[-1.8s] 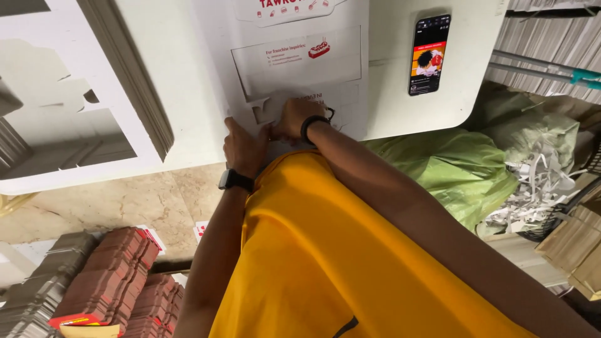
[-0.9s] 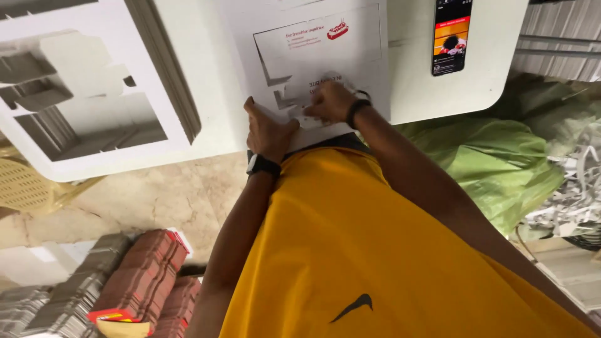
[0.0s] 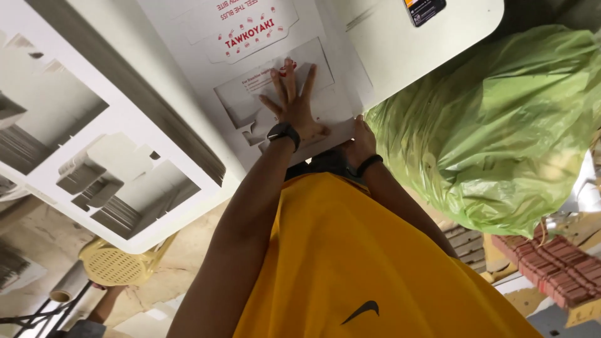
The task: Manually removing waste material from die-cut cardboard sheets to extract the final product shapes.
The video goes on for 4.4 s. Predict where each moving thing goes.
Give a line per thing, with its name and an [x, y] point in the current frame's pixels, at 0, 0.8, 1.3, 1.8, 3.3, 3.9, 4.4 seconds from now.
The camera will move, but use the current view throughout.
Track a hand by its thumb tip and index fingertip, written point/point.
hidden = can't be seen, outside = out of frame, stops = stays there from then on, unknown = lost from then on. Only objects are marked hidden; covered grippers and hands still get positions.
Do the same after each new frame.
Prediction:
left hand: [332, 135]/[313, 66] [332, 125]/[307, 63] [321, 71]/[261, 41] [317, 63]/[252, 47] [329, 84]/[260, 49] [332, 102]/[278, 53] [332, 104]/[268, 55]
right hand: [362, 115]/[349, 118] [321, 123]/[338, 130] [331, 90]/[340, 86] [329, 66]/[333, 62] [339, 93]/[342, 98] [339, 92]/[342, 112] [336, 94]/[342, 112]

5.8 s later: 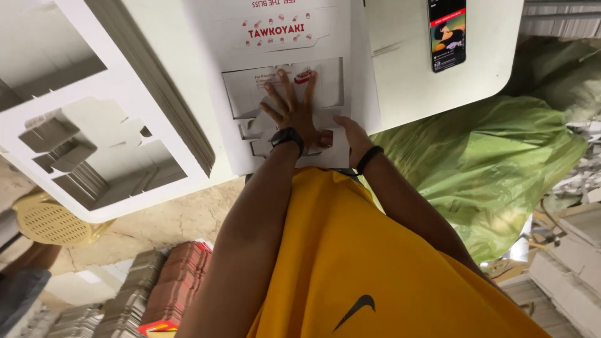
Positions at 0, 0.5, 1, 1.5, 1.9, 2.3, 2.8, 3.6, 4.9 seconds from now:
left hand: [323, 138]/[312, 72] [323, 145]/[313, 71] [338, 125]/[294, 64] [335, 123]/[298, 63] [326, 114]/[299, 63] [330, 114]/[302, 61] [333, 116]/[303, 61] stops
right hand: [328, 118]/[322, 128] [327, 124]/[329, 135] [333, 104]/[339, 125] [318, 110]/[344, 118] [321, 110]/[340, 122] [330, 116]/[343, 123] [326, 115]/[346, 125] [326, 113]/[348, 120] [336, 107]/[346, 107]

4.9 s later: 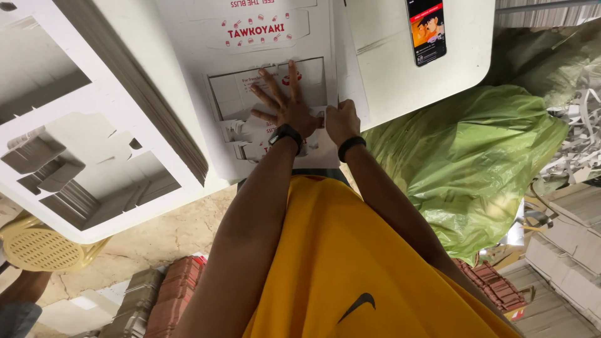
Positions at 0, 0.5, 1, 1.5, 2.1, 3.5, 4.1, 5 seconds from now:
left hand: [327, 120]/[289, 64] [324, 112]/[289, 65] [325, 122]/[290, 65] [313, 118]/[288, 71] [323, 121]/[287, 65] [315, 114]/[288, 61] [313, 114]/[282, 62] [322, 117]/[283, 61]
right hand: [327, 108]/[336, 107] [329, 108]/[338, 106] [329, 109]/[338, 103] [310, 110]/[323, 99] [325, 122]/[341, 110] [328, 107]/[336, 107] [322, 125]/[341, 108] [325, 103]/[333, 107]

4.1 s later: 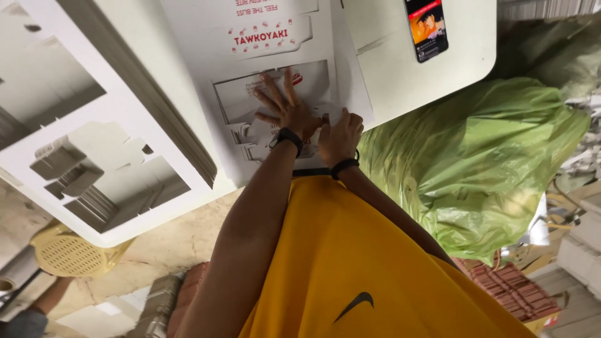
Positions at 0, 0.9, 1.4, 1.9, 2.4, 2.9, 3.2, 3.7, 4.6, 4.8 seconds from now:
stack of white die-cut Tawkoyaki sheets: [262, 42] [255, 44] [250, 45] [253, 47] [253, 47] [250, 47] [252, 47] [254, 45] [252, 32] [252, 34]
left hand: [316, 117]/[283, 69] [325, 119]/[284, 67] [311, 118]/[285, 67] [326, 118]/[287, 68] [325, 118]/[290, 66] [319, 119]/[287, 68] [317, 119]/[289, 69] [319, 110]/[291, 68] [309, 122]/[298, 97] [313, 178]/[307, 149]
right hand: [326, 127]/[345, 110] [328, 106]/[337, 109] [325, 109]/[337, 104] [329, 104]/[339, 105] [328, 104]/[341, 110] [321, 106]/[333, 109] [324, 102]/[334, 104] [328, 99]/[328, 109] [328, 89]/[329, 86] [329, 89]/[331, 90]

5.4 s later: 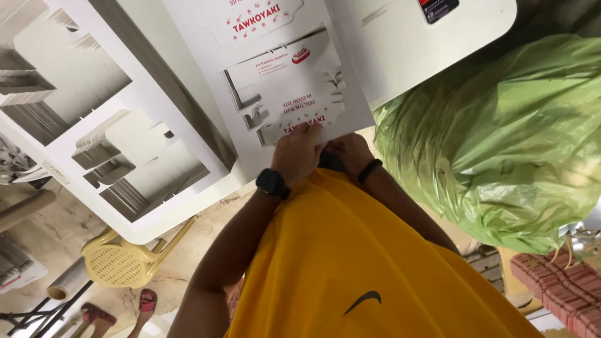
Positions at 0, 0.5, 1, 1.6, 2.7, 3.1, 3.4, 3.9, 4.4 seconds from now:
stack of white die-cut Tawkoyaki sheets: [261, 28] [263, 24] [260, 18] [275, 18] stops
bundle of white printed box blanks: [289, 86] [310, 114] [426, 107] [500, 23] outside outside [581, 94] [587, 106] outside
left hand: [321, 146]/[318, 133] [309, 101]/[302, 87] [318, 121]/[310, 105] outside [560, 116]/[553, 109] [600, 90]/[566, 114] outside outside outside
right hand: [324, 150]/[327, 147] [326, 107]/[329, 110] [453, 130]/[463, 120] [538, 61]/[541, 26] [595, 42]/[587, 32] outside outside/[600, 96] outside outside

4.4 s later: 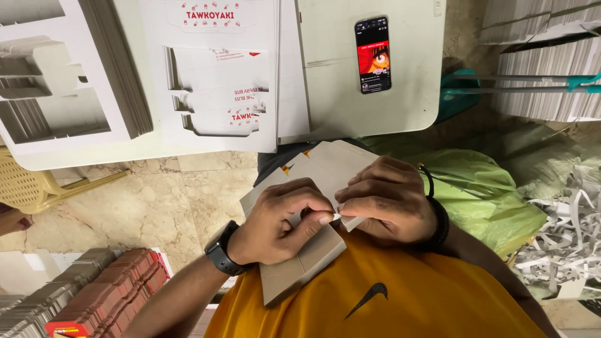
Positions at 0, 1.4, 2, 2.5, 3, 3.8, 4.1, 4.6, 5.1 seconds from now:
bundle of white printed box blanks: [305, 202] [347, 154] [405, 14] outside outside hidden hidden hidden hidden
tiny white cardboard scrap: [335, 216] [149, 141] [195, 150] [283, 152] [361, 155] hidden hidden hidden hidden
left hand: [332, 212]/[335, 217] [141, 152]/[144, 151] [197, 155]/[195, 149] [248, 165]/[256, 157] [357, 148]/[366, 149] [318, 230]/[329, 205] [288, 287]/[304, 284] [267, 304]/[291, 303] [270, 287]/[282, 286]
right hand: [343, 216]/[340, 213] [432, 142]/[439, 141] unknown

